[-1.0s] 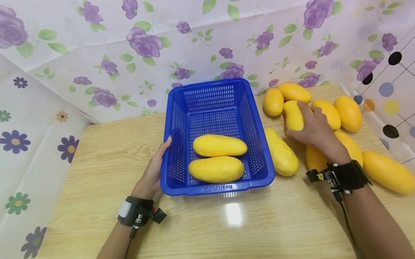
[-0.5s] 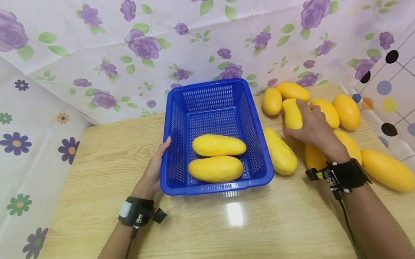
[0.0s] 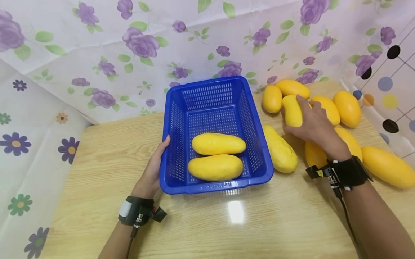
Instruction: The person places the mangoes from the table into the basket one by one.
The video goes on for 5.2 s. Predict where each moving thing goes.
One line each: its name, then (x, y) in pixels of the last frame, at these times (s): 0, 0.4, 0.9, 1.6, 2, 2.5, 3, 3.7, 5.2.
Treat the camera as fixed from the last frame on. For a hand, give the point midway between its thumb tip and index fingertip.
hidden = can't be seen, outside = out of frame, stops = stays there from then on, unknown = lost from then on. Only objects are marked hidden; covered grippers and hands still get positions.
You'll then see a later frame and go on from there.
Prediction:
slender yellow mango: (293, 113) (293, 113) (293, 112) (292, 110) (288, 110) (280, 111) (273, 114) (267, 118) (262, 123)
right hand: (286, 112) (286, 112) (286, 112) (285, 109) (280, 109) (272, 111) (267, 114) (259, 118) (254, 123)

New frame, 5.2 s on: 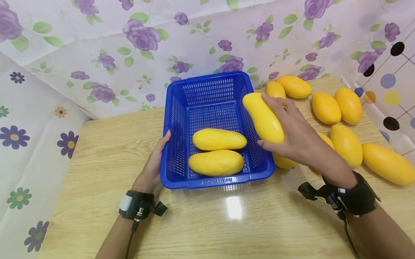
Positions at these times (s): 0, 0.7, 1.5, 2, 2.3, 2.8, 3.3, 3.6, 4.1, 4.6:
slender yellow mango: (264, 119) (257, 123) (239, 114) (225, 115) (221, 117) (220, 121) (219, 121) (219, 120) (220, 122) (221, 123)
right hand: (257, 119) (251, 123) (236, 116) (224, 116) (220, 119) stops

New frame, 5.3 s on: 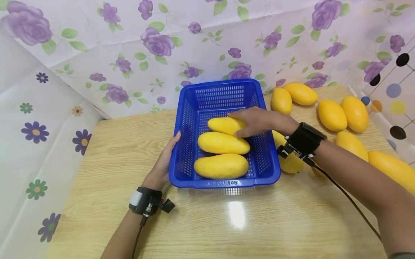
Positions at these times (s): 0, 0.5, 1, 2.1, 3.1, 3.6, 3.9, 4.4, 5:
large bumpy yellow mango: (285, 152) (285, 152) (285, 152) (285, 152) (285, 152) (285, 152) (285, 152) (289, 145) (288, 144)
right hand: (228, 125) (228, 119) (232, 120) (240, 122) (259, 113) (271, 124) (270, 133) (266, 139) (268, 138)

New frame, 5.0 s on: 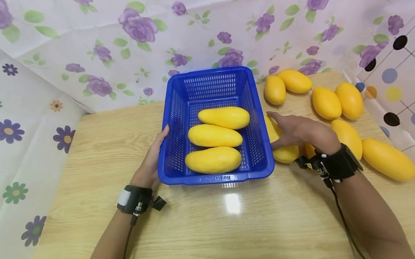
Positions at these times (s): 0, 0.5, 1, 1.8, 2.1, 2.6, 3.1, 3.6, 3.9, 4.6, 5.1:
large bumpy yellow mango: (281, 140) (281, 138) (279, 136) (283, 132) (286, 126) (291, 122) stops
right hand: (261, 130) (262, 130) (262, 129) (266, 124) (273, 119) (278, 115) (279, 112) (282, 111) (282, 110) (279, 112) (279, 112)

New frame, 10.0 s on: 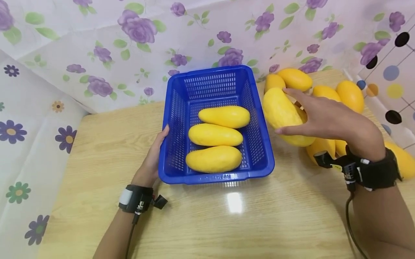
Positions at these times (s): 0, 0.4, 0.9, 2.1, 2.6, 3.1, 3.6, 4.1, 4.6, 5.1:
large bumpy yellow mango: (285, 118) (288, 118) (286, 118) (269, 125) (258, 123) (244, 129) (240, 137) (239, 140) (240, 141) (243, 142)
right hand: (277, 110) (279, 109) (278, 110) (260, 116) (250, 114) (235, 119) (230, 127) (229, 135) (231, 130) (251, 116)

